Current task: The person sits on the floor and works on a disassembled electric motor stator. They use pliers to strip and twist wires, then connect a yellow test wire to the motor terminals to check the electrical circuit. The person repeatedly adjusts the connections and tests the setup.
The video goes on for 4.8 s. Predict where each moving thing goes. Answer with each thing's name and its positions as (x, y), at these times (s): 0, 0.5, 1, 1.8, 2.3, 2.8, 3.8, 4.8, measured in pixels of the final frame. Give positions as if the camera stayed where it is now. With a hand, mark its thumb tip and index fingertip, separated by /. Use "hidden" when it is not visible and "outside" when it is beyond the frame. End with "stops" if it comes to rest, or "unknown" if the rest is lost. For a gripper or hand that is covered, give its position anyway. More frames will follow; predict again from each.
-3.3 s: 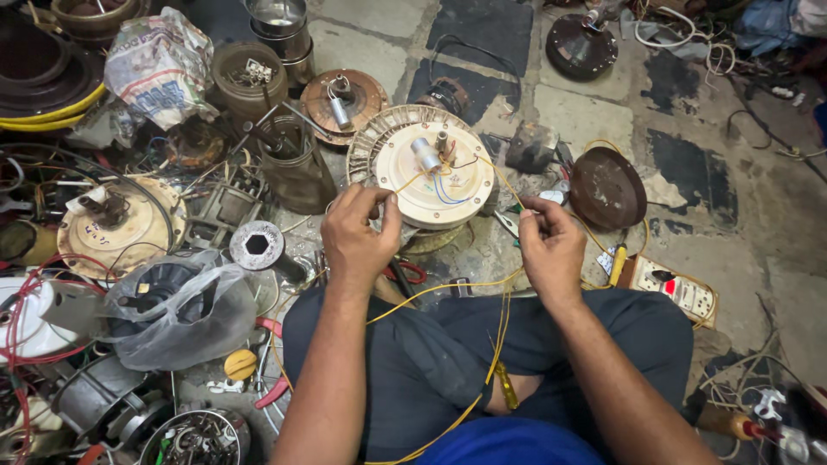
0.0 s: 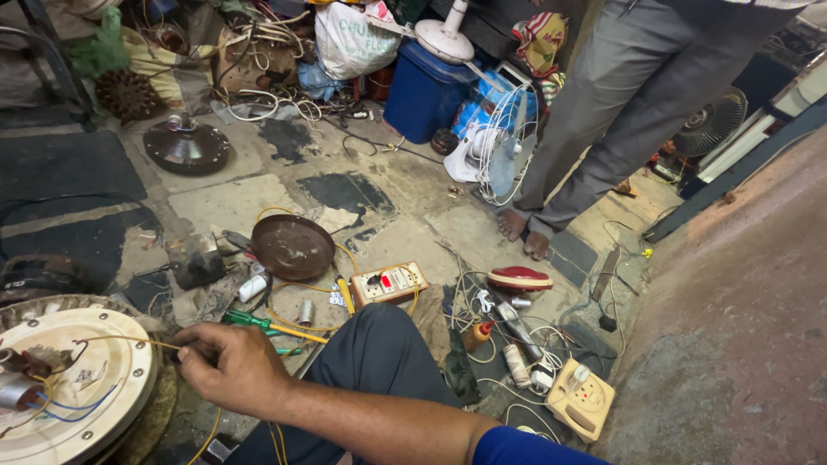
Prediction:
yellow test wire: (271, 426) (271, 429) (281, 429) (223, 418) (223, 418) (231, 415) (233, 408) (281, 415)
right hand: (185, 355)/(178, 345) (183, 359)/(177, 349) (194, 354)/(188, 341) (170, 337)/(158, 328) (167, 334)/(158, 330) (177, 329)/(166, 328) (183, 328)/(174, 327) (199, 328)/(189, 326)

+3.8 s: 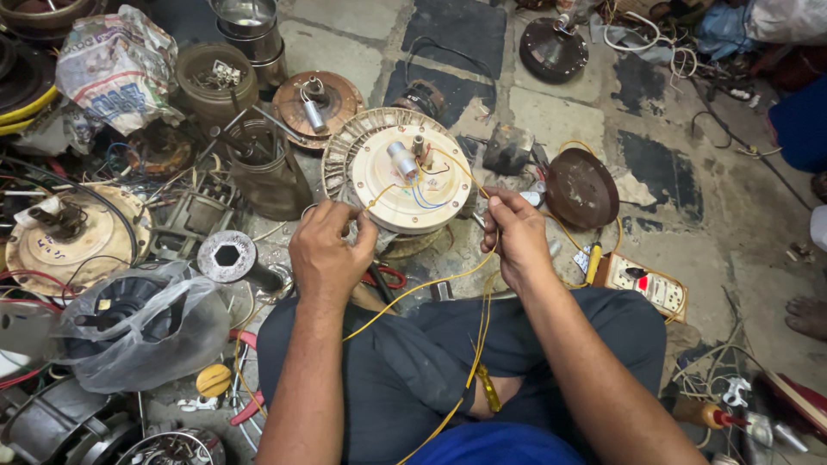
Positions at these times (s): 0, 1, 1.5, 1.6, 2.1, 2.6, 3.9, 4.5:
yellow test wire: (488, 284) (505, 318) (503, 326) (506, 329) (488, 322) (468, 287) (472, 289) (470, 294)
left hand: (362, 215)/(356, 216) (372, 232)/(359, 226) unknown
right hand: (492, 200)/(484, 193) (500, 208)/(491, 200) (485, 205)/(476, 196) (486, 207)/(477, 198) (458, 198)/(451, 201) (478, 199)/(470, 191) (487, 193)/(479, 184) (496, 218)/(491, 210)

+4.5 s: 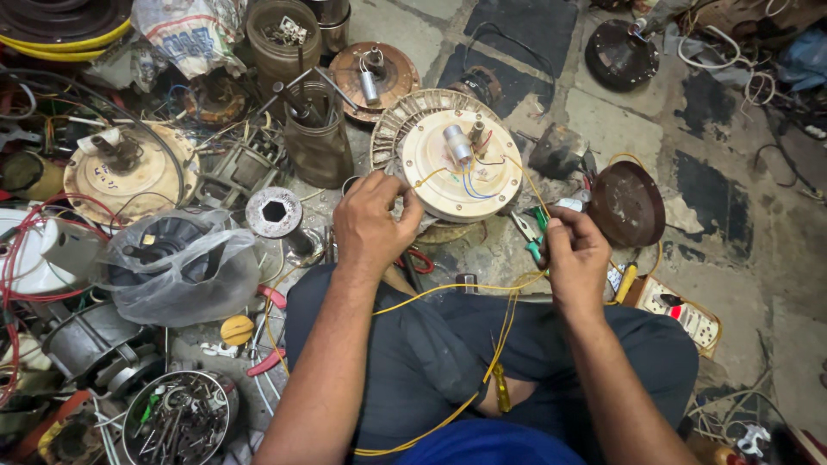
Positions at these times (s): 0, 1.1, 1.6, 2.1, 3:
yellow test wire: (513, 292) (536, 333) (538, 341) (504, 338) (516, 309)
right hand: (551, 221)/(547, 212) (546, 231)/(540, 224) (546, 239)/(542, 231) (514, 238)/(509, 227) (548, 238)/(543, 229)

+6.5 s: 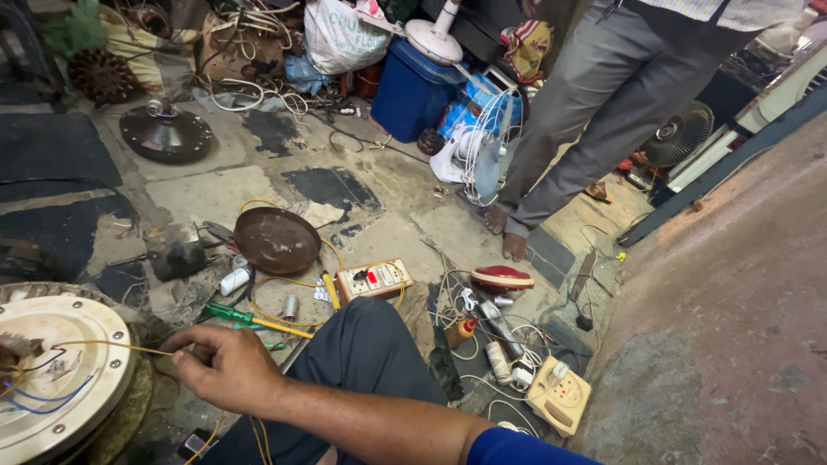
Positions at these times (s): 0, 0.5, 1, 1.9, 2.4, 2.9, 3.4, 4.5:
yellow test wire: (257, 426) (257, 425) (266, 423) (230, 410) (230, 412) (228, 412) (251, 446) outside
right hand: (178, 360)/(170, 353) (179, 358)/(172, 351) (186, 355)/(179, 348) (208, 325)/(199, 320) (200, 329)/(191, 323) (213, 321)/(203, 310) (285, 358)/(274, 355) (311, 382)/(307, 380)

